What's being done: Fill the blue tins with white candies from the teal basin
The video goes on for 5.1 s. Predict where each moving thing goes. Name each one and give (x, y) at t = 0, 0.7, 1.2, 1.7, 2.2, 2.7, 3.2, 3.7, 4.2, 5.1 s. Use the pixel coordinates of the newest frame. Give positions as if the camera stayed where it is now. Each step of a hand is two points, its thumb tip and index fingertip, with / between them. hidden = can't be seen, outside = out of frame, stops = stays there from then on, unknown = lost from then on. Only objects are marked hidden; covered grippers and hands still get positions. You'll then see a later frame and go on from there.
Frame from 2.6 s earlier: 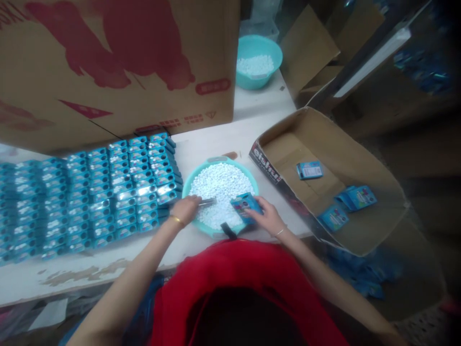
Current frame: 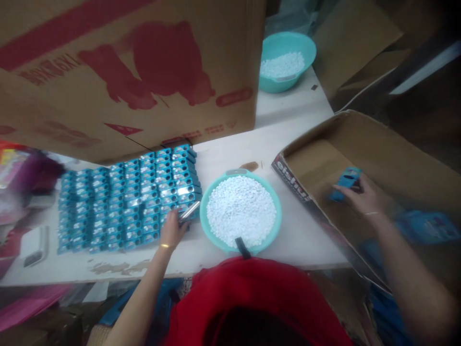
small metal scoop: (189, 212) (235, 223) (234, 219) (234, 225) (243, 229) (236, 216) (238, 230) (242, 232) (236, 214) (244, 231)
blue candy tin: (346, 184) (267, 225) (274, 221) (256, 226) (253, 226) (269, 225) (265, 228) (253, 232) (265, 224) (253, 229)
left hand: (188, 221)/(180, 210) (237, 226)/(237, 224) (227, 227)/(228, 212) (230, 233)/(234, 223) (229, 234)/(233, 230) (236, 220)/(238, 216) (226, 230)/(228, 224) (230, 236)/(232, 239) (237, 219)/(239, 214) (233, 237)/(234, 237)
right hand: (339, 185)/(349, 180) (264, 219)/(261, 213) (273, 226)/(277, 214) (265, 230)/(257, 216) (262, 230)/(254, 217) (269, 229)/(271, 218) (265, 232)/(264, 217) (258, 234)/(252, 221) (267, 230)/(271, 216) (261, 232)/(255, 219)

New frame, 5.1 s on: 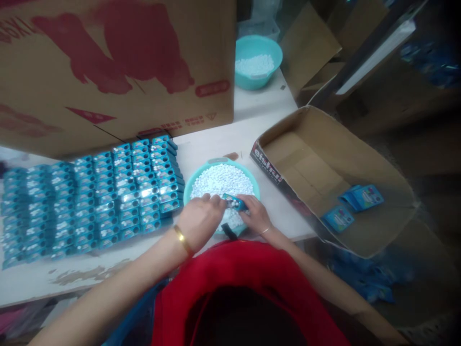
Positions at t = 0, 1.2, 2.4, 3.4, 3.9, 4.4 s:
small metal scoop: (226, 204) (222, 205) (221, 205) (224, 209) (201, 205) (185, 202)
blue candy tin: (234, 203) (237, 202) (250, 198) (222, 220) (192, 214) (171, 209)
left hand: (216, 209)/(217, 211) (217, 208)/(216, 207) (211, 210)/(213, 204) (221, 225)/(217, 211) unknown
right hand: (242, 209)/(236, 198) (243, 209)/(238, 197) (253, 206)/(254, 194) (225, 225)/(223, 210) (347, 187)/(354, 188) unknown

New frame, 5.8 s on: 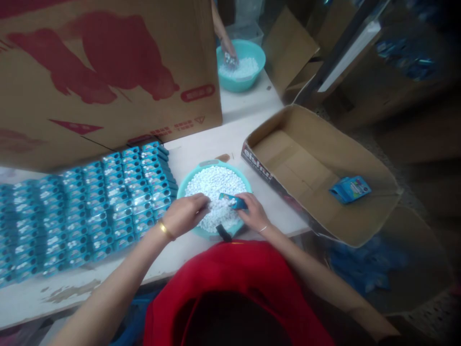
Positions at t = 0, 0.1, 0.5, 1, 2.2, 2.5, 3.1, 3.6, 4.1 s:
small metal scoop: (215, 205) (218, 204) (213, 198) (215, 209) (206, 208) (222, 205) (217, 205) (198, 208) (217, 206)
blue candy tin: (233, 201) (231, 203) (235, 201) (240, 197) (244, 195) (248, 194) (228, 203) (238, 197) (245, 195)
left hand: (208, 210)/(208, 207) (209, 208)/(207, 207) (199, 209)/(201, 208) (216, 212)/(217, 208) (203, 212)/(204, 211) (220, 209)/(221, 204) (207, 211)/(206, 212) (197, 212)/(197, 212) (209, 212)/(210, 207)
right hand: (239, 208)/(234, 198) (238, 209)/(232, 199) (240, 207)/(237, 197) (243, 205)/(249, 194) (246, 202)/(248, 192) (250, 202)/(255, 191) (237, 209)/(230, 200) (244, 204)/(242, 194) (248, 202)/(250, 192)

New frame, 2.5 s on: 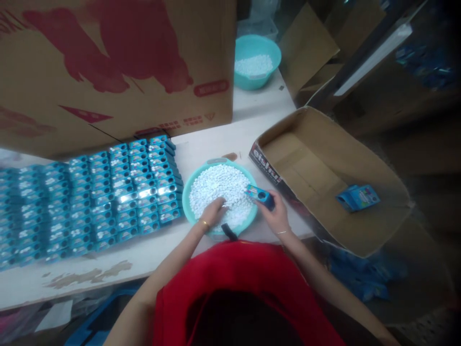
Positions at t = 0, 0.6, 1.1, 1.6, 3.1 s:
small metal scoop: (228, 204) (227, 205) (205, 206) (224, 205) (223, 207)
blue candy tin: (260, 196) (236, 202) (247, 198) (256, 197) (255, 197)
left hand: (226, 207)/(226, 203) (216, 210)/(215, 210) (203, 209)/(203, 209) (215, 210)/(216, 205) (214, 212)/(214, 207)
right hand: (259, 203)/(264, 193) (244, 210)/(238, 200) (252, 205)/(251, 194) (256, 204)/(259, 193) (255, 204)/(258, 194)

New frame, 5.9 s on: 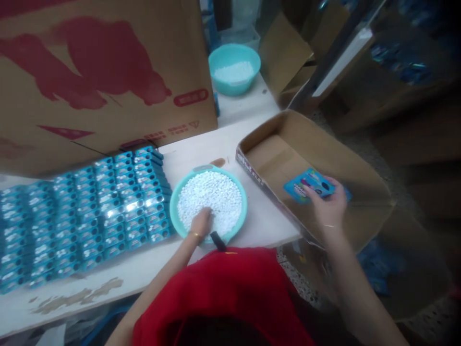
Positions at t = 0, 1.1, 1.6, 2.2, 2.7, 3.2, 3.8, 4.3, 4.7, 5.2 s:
small metal scoop: (210, 213) (212, 215) (204, 211) (206, 214) (211, 217) (192, 212) (211, 212) (212, 213) (191, 207) (215, 209)
blue candy tin: (310, 185) (219, 211) (229, 214) (228, 212) (216, 216) (224, 210) (236, 204) (217, 211) (227, 207) (236, 208)
left hand: (212, 216)/(213, 213) (200, 222)/(201, 221) (201, 216)/(202, 215) (197, 218)/(199, 212) (196, 224)/(200, 226) (187, 217)/(188, 217) (202, 216)/(203, 211) (198, 219)/(200, 220) (185, 213)/(186, 212) (209, 213)/(210, 207)
right hand: (304, 188)/(324, 178) (230, 214)/(222, 205) (226, 215)/(230, 209) (231, 220)/(232, 207) (225, 220)/(217, 209) (231, 216)/(230, 204) (240, 211)/(242, 201) (228, 216)/(219, 205) (232, 214)/(233, 202) (240, 215)/(243, 204)

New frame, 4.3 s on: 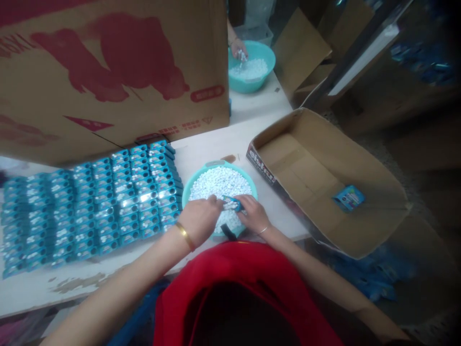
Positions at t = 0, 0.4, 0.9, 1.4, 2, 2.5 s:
small metal scoop: (227, 205) (203, 200) (226, 202) (223, 205) (212, 206) (220, 208)
blue candy tin: (232, 203) (243, 201) (254, 202) (232, 202) (247, 199) (248, 198)
left hand: (214, 210)/(216, 211) (198, 205)/(198, 204) (220, 206)/(221, 200) (213, 210)/(212, 209) (211, 210)/(211, 210) (209, 212)/(210, 206)
right hand: (240, 210)/(232, 199) (245, 208)/(245, 196) (253, 208)/(255, 199) (238, 209)/(233, 198) (248, 207)/(249, 195) (247, 205)/(250, 194)

